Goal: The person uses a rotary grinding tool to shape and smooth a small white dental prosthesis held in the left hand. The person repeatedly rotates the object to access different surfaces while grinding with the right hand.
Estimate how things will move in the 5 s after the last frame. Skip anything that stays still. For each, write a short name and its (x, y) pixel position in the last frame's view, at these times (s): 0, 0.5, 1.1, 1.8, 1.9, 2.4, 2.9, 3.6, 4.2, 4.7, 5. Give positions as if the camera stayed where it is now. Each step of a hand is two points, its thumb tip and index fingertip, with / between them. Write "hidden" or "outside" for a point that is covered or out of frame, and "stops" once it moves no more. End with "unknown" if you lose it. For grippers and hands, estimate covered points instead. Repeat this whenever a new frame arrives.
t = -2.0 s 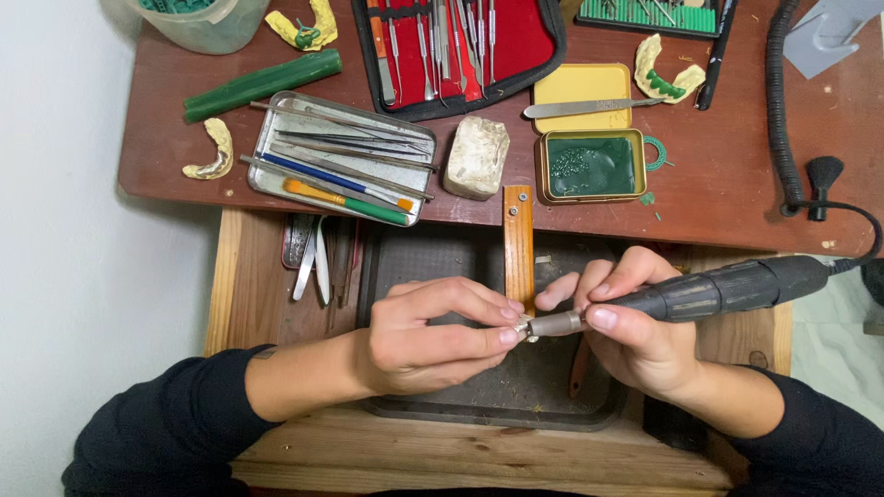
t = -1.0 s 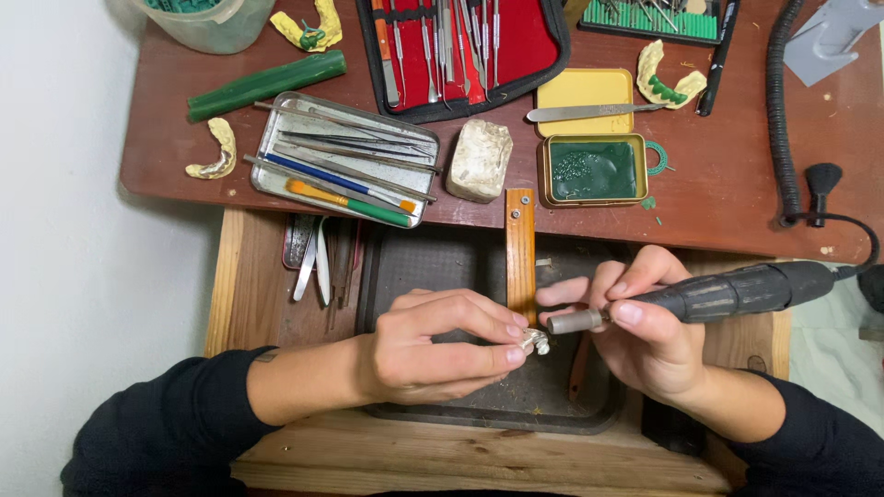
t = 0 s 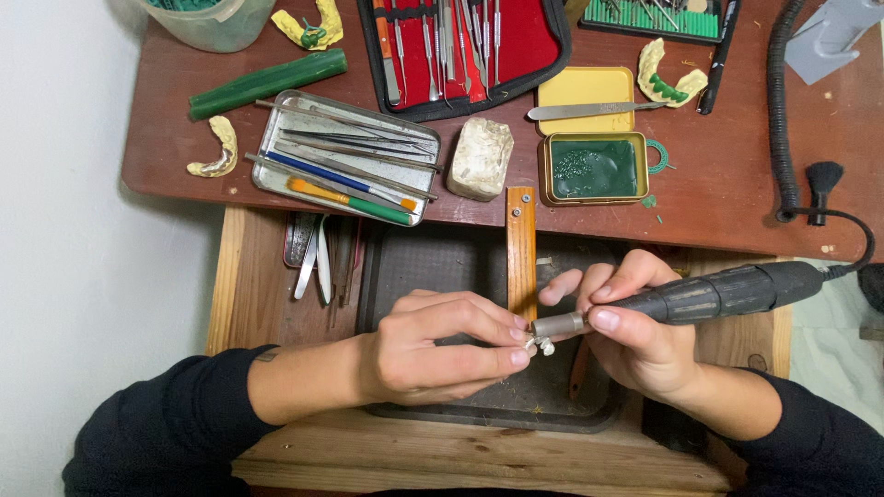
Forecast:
left hand: (518, 362)/(525, 355) (521, 356)/(523, 351) (522, 359)/(522, 351) (520, 357)/(525, 353) (521, 355)/(526, 351) (520, 358)/(524, 349) (520, 355)/(522, 348) (529, 342)/(525, 345) (508, 333)/(519, 357) (508, 341)/(520, 364) (512, 348)/(521, 366)
right hand: (599, 317)/(608, 303) (606, 310)/(610, 299) (595, 318)/(606, 307) (607, 316)/(613, 308) (604, 319)/(609, 308) (600, 321)/(608, 309) (602, 321)/(610, 310) (610, 331)/(608, 313) stops

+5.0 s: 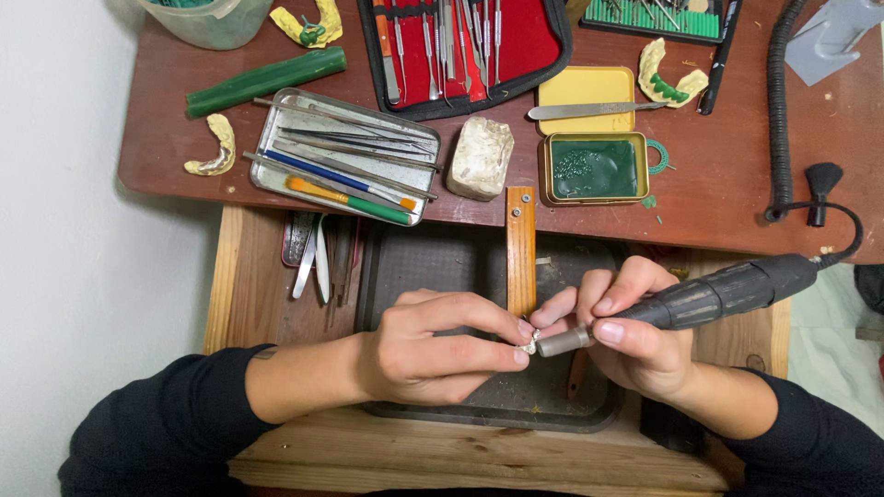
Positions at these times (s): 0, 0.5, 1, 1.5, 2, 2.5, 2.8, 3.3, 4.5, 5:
left hand: (513, 349)/(522, 367) (514, 352)/(523, 367) (516, 357)/(524, 372) (501, 367)/(530, 379) (483, 387)/(530, 374) (472, 397)/(529, 374) (519, 368)/(531, 373) (509, 378)/(529, 376) (513, 386)/(526, 383) (520, 388)/(522, 384)

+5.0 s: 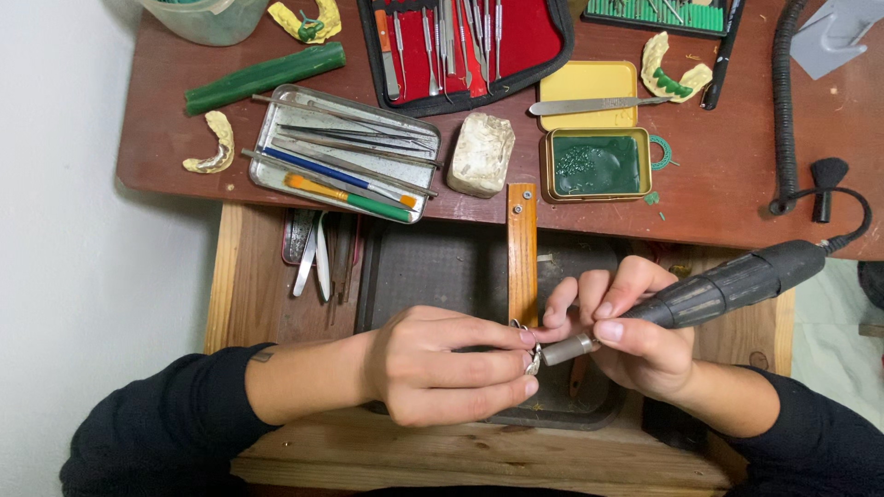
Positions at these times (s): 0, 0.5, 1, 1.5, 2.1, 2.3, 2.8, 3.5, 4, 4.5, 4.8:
small silvery-white dental prosthesis: (532, 352) (531, 355) (531, 354) (534, 355) (531, 356) (531, 356) (531, 359) (546, 339) (530, 330) (512, 304) (521, 308)
left hand: (521, 387)/(522, 382) (521, 387)/(520, 384) (524, 391)/(522, 388) (521, 402)/(525, 394) (515, 412)/(516, 397) (521, 407)/(517, 397) (519, 415)/(518, 400) (518, 387)/(530, 383) (539, 363)/(522, 325) (529, 341)/(523, 274) (537, 359)/(523, 268)
right hand: (606, 328)/(612, 320) (599, 332)/(609, 324) (603, 329)/(608, 320) (603, 318)/(612, 312) (594, 335)/(603, 326) (597, 339)/(604, 329) (596, 339)/(603, 329) (617, 339)/(618, 326) (627, 347)/(618, 329) (617, 328)/(610, 310) (609, 323)/(605, 306)

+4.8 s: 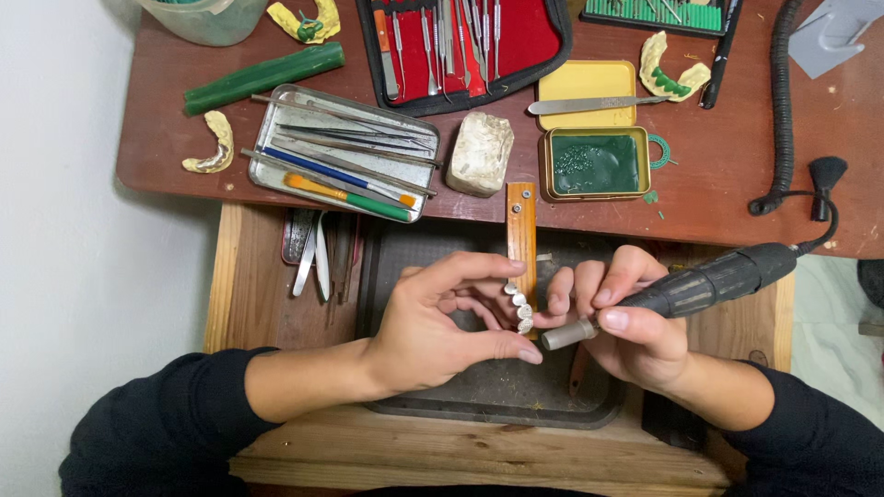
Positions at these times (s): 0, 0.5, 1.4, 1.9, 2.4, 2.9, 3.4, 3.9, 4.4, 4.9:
black rotary grinding tool: (678, 293) (667, 290) (658, 293) (656, 294) (658, 294) (657, 296) (663, 297) (659, 294) (665, 293) (656, 303)
small silvery-white dental prosthesis: (521, 306) (510, 319) (499, 343) (498, 347) (499, 348) (499, 349) (500, 347) (500, 339) (499, 336) (495, 344)
left hand: (537, 357)/(522, 267) (540, 357)/(522, 305) (542, 339)/(517, 330) (538, 338)/(515, 335) (538, 341)/(514, 336) (537, 339)/(510, 335) (533, 340)/(511, 333) (534, 343)/(511, 322) (535, 344)/(511, 321) (531, 340)/(509, 333)
right hand: (608, 321)/(605, 304) (597, 315)/(595, 301) (578, 320)/(581, 307) (573, 322)/(577, 309) (584, 319)/(587, 309) (575, 325)/(580, 312) (580, 324)/(585, 314) (577, 319)/(582, 307) (580, 318)/(585, 306) (576, 327)/(580, 311)

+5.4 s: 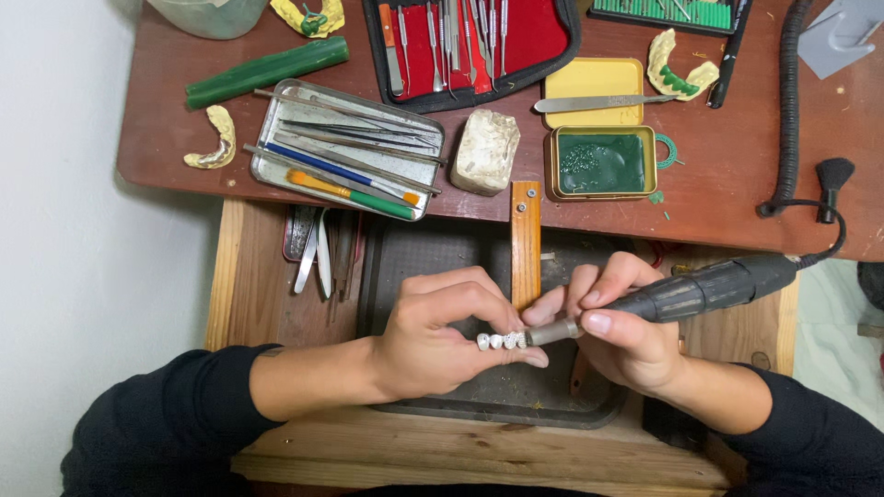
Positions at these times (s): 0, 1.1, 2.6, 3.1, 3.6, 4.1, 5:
black rotary grinding tool: (673, 297) (665, 299) (681, 279) (681, 279) (679, 284) (681, 281) (688, 278)
small silvery-white dental prosthesis: (501, 341) (504, 342) (538, 306) stops
left hand: (545, 350)/(515, 335) (547, 365)/(512, 336) (532, 353)/(540, 275) stops

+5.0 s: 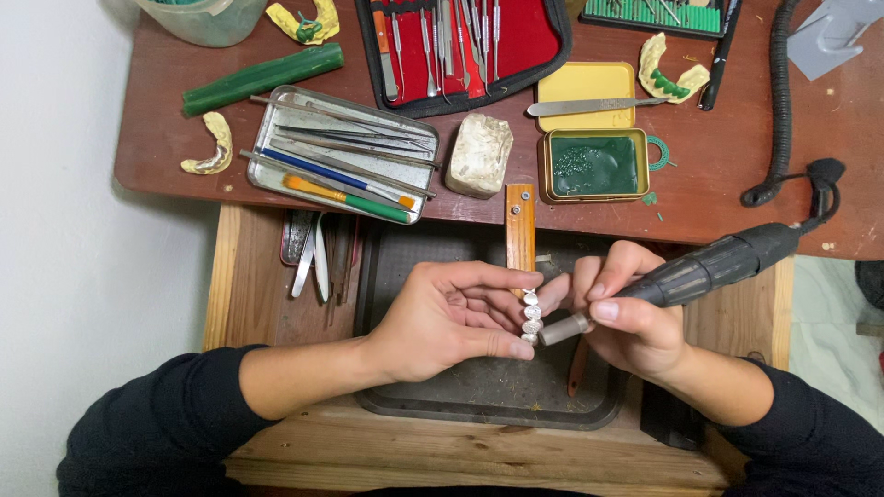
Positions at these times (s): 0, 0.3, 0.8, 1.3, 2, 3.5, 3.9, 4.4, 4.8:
black rotary grinding tool: (678, 279) (675, 280) (670, 284) (679, 283) (678, 287) (675, 287) (675, 281) (671, 287) (665, 291)
small silvery-white dental prosthesis: (532, 315) (530, 315) (528, 311) (532, 318) (523, 309) (520, 310) (518, 311) (515, 313) (505, 322)
left hand: (528, 360)/(536, 279) (529, 362)/(537, 280) (526, 354)/(531, 276) (532, 365)/(536, 282) (532, 356)/(527, 276) (533, 352)/(523, 280) (533, 351)/(524, 288) (528, 340)/(518, 293) (528, 332)/(512, 307)
right hand: (596, 314)/(600, 299) (610, 304)/(604, 292) (595, 310)/(597, 297) (609, 300)/(607, 288) (606, 309)/(601, 294) (592, 308)/(595, 295) (603, 299)/(603, 289) (597, 306)/(597, 294) (592, 307)/(590, 298)

